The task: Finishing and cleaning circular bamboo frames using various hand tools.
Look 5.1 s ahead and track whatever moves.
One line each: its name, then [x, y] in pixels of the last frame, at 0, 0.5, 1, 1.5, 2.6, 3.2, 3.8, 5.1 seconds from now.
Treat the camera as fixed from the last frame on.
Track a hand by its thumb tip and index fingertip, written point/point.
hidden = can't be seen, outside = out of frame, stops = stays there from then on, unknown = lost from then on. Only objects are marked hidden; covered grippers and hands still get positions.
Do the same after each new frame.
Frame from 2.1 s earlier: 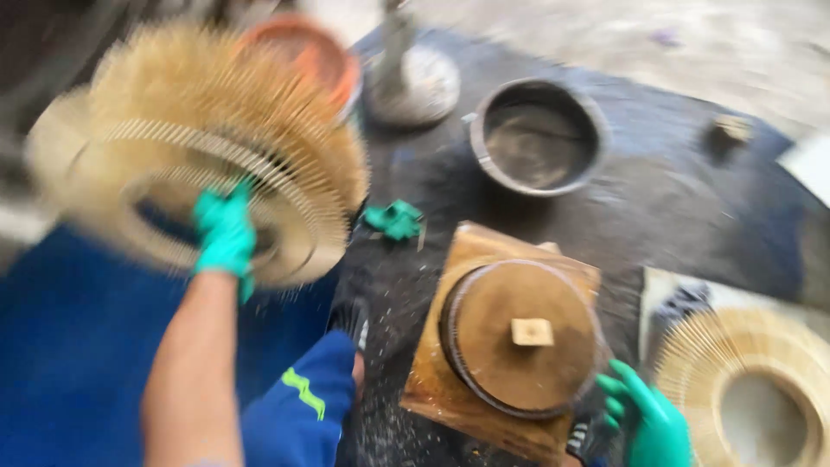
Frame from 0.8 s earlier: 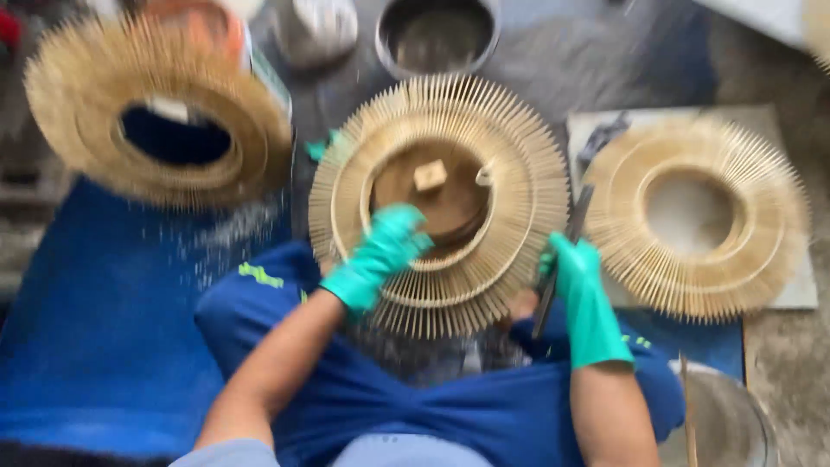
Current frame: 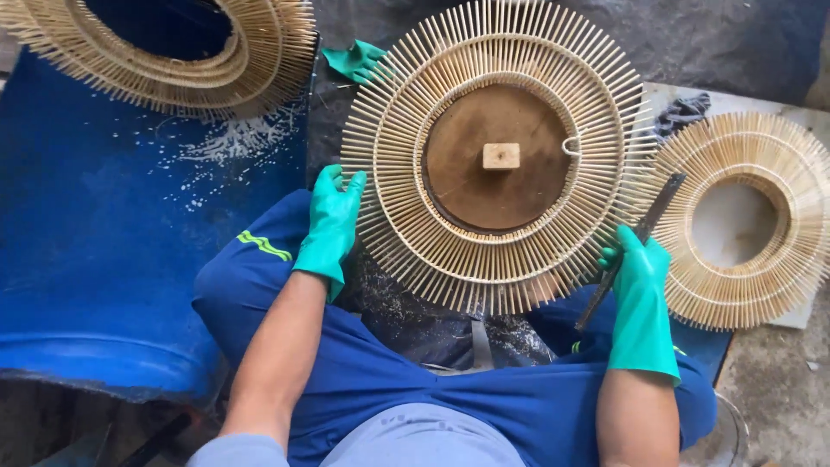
circular spoked bamboo frame: [499, 156] [508, 167] [527, 151] [521, 177] [512, 178] [503, 183] [495, 188] [500, 196]
long dark metal blade: [630, 252] [634, 275] outside [706, 454] [724, 454] stops
round wooden turntable with square knob: [499, 157] [499, 157] [508, 150] [504, 172] [501, 174] [495, 177] [502, 178] [502, 178]
left hand: [362, 177]/[345, 167] [445, 203]/[425, 161] [534, 255]/[542, 208] [495, 273]/[494, 237] [553, 264]/[555, 242] [392, 162]/[362, 140] [376, 191]/[344, 173] [514, 127]/[510, 121]
right hand: [622, 230]/[622, 231] [626, 251]/[624, 253] [809, 416]/[810, 414] [709, 444]/outside [585, 263]/[592, 263] [601, 248]/[609, 244] [619, 234]/[631, 234] [530, 137]/[545, 144]

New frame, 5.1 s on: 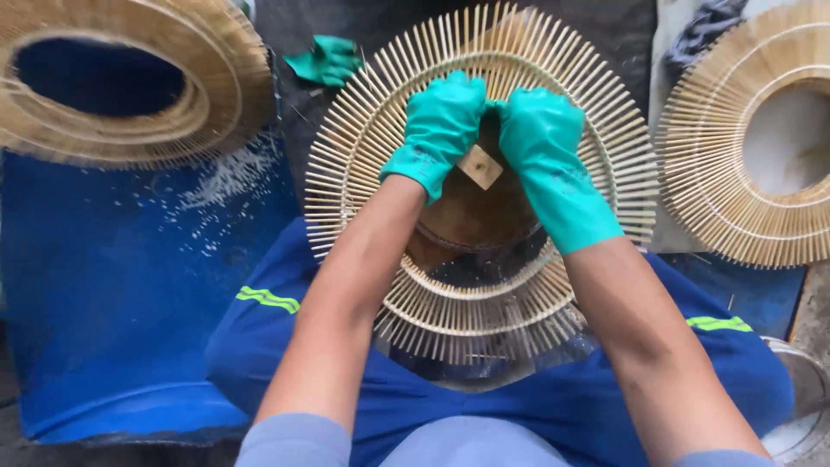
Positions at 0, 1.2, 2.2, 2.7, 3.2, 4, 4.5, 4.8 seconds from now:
circular spoked bamboo frame: [480, 184] [478, 165] [451, 164] [457, 161] [463, 167] [461, 168] [466, 170] [466, 182]
long dark metal blade: [797, 410] [797, 410] [797, 410] [771, 407] [779, 426] outside outside outside
round wooden turntable with square knob: [479, 175] [473, 173] [450, 176] [455, 169] [456, 175] [459, 177] [465, 182] [466, 197]
left hand: [478, 98]/[471, 92] [312, 164]/[317, 168] [416, 149]/[379, 121] [459, 218]/[413, 149] [463, 224]/[417, 145] [468, 221]/[415, 145] [468, 229]/[417, 151] [467, 241]/[417, 158]
right hand: [502, 103]/[522, 108] [636, 191]/[636, 193] [559, 108]/[577, 127] [757, 378]/[779, 403] [792, 423]/[784, 424] outside outside [803, 458]/[809, 461]

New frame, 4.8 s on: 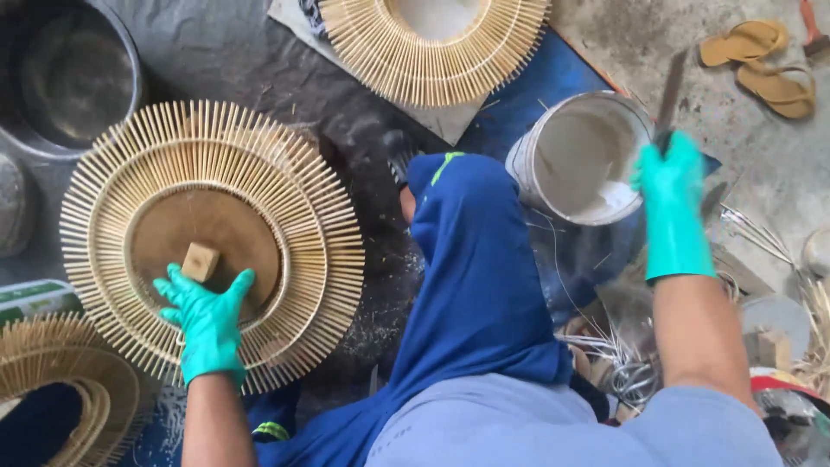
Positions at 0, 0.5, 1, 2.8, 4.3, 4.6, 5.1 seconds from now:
long dark metal blade: [664, 130] [652, 122] [652, 122] hidden [379, 239] [390, 245] [390, 253]
thin wooden stick: hidden hidden [632, 122] [390, 291] stops
round wooden turntable with square knob: [202, 259] [205, 267] [200, 267] [201, 250] [192, 245] [201, 246] [207, 241]
left hand: [254, 276]/[166, 268] [255, 282]/[170, 281] [251, 276]/[165, 278] [254, 262]/[166, 259] [249, 262]/[156, 252] [254, 267]/[160, 247] [249, 265]/[167, 238]
right hand: [645, 147]/[651, 145] [544, 143]/[552, 134] [598, 170]/[596, 153] unknown

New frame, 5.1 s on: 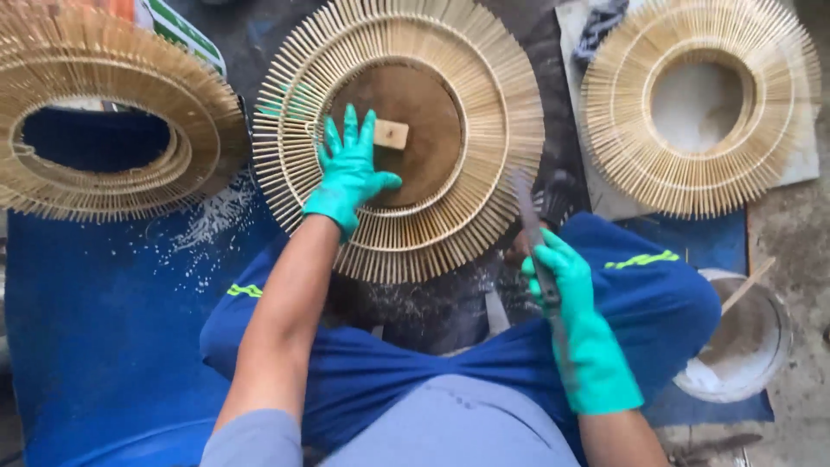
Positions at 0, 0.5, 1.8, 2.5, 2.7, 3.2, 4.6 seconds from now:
circular spoked bamboo frame: [398, 136] [395, 126] [409, 117] [415, 125] [413, 122] [415, 121] [405, 134]
long dark metal blade: [542, 270] [533, 259] [532, 260] [534, 281] [538, 276] [506, 233] [540, 252]
round wooden turntable with square knob: [392, 135] [388, 124] [401, 115] [409, 125] [406, 121] [408, 121] [401, 132]
left hand: [401, 179]/[368, 106] [411, 173]/[362, 108] [423, 172]/[379, 107] [407, 179]/[390, 110] [420, 178]/[385, 107] [421, 184]/[379, 114] [418, 188]/[381, 116]
right hand: [539, 243]/[533, 223] [536, 238]/[532, 222] [536, 238]/[537, 222] [537, 248]/[533, 233] [538, 244]/[534, 227] [508, 211]/[507, 197] [538, 220]/[533, 206]

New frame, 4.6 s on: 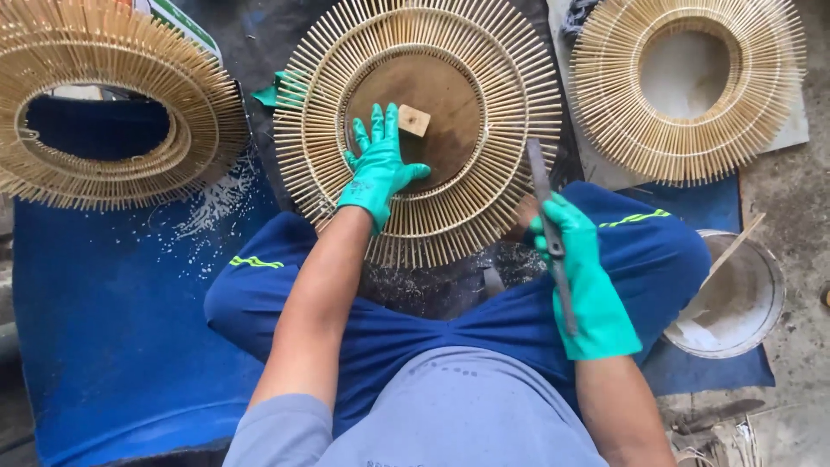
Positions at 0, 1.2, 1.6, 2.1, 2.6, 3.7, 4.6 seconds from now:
long dark metal blade: [551, 236] [549, 241] [595, 262] [528, 262] [530, 264] [583, 273] [567, 247]
left hand: [429, 176]/[392, 104] [417, 179]/[394, 109] [416, 179]/[390, 111] [422, 172]/[384, 117] [420, 171]/[386, 113] [398, 178]/[393, 122] [418, 175]/[390, 107]
right hand: [550, 204]/[544, 192] [555, 214]/[550, 201] [626, 199]/[608, 212] [488, 228]/[485, 206] [490, 230]/[484, 211] [522, 234]/[515, 220] [563, 216]/[558, 197]

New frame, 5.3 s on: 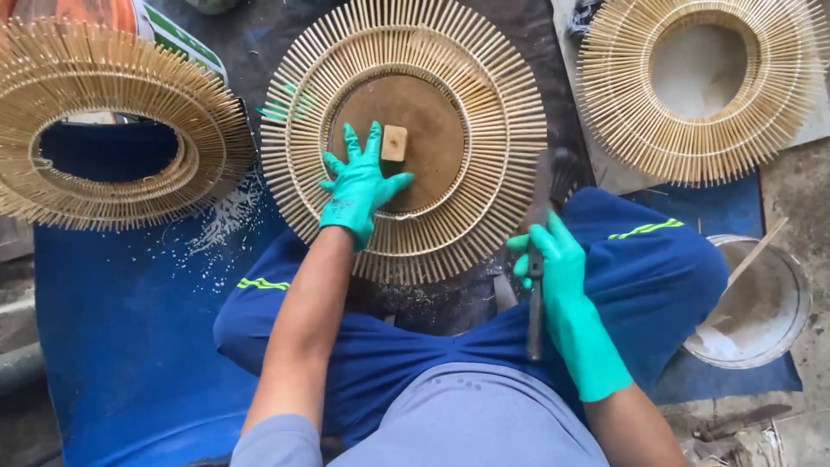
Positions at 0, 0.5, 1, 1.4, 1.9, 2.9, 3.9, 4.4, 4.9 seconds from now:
circular spoked bamboo frame: [403, 140] [398, 141] [395, 140] [395, 127] [401, 122] [398, 123] [412, 123] stops
long dark metal blade: [538, 254] [537, 263] [512, 277] [530, 258] [531, 255] [550, 291] [566, 245] [526, 249] [549, 255]
round wooden turntable with square knob: [394, 143] [388, 142] [386, 142] [383, 129] [390, 118] [392, 120] [405, 122] [405, 129] [407, 128]
left hand: [409, 188]/[377, 125] [393, 189]/[382, 119] [405, 181]/[368, 115] [409, 174]/[352, 120] [408, 177]/[365, 110] [410, 184]/[375, 117] [400, 190]/[382, 131] [393, 198]/[381, 136] [391, 195]/[381, 137]
right hand: [538, 232]/[538, 207] [535, 235]/[531, 213] [509, 250]/[505, 233] [526, 234]/[525, 216] [527, 235]/[525, 217] [481, 245]/[477, 225] [567, 213]/[571, 186] [526, 227]/[523, 201] [550, 233]/[544, 212]

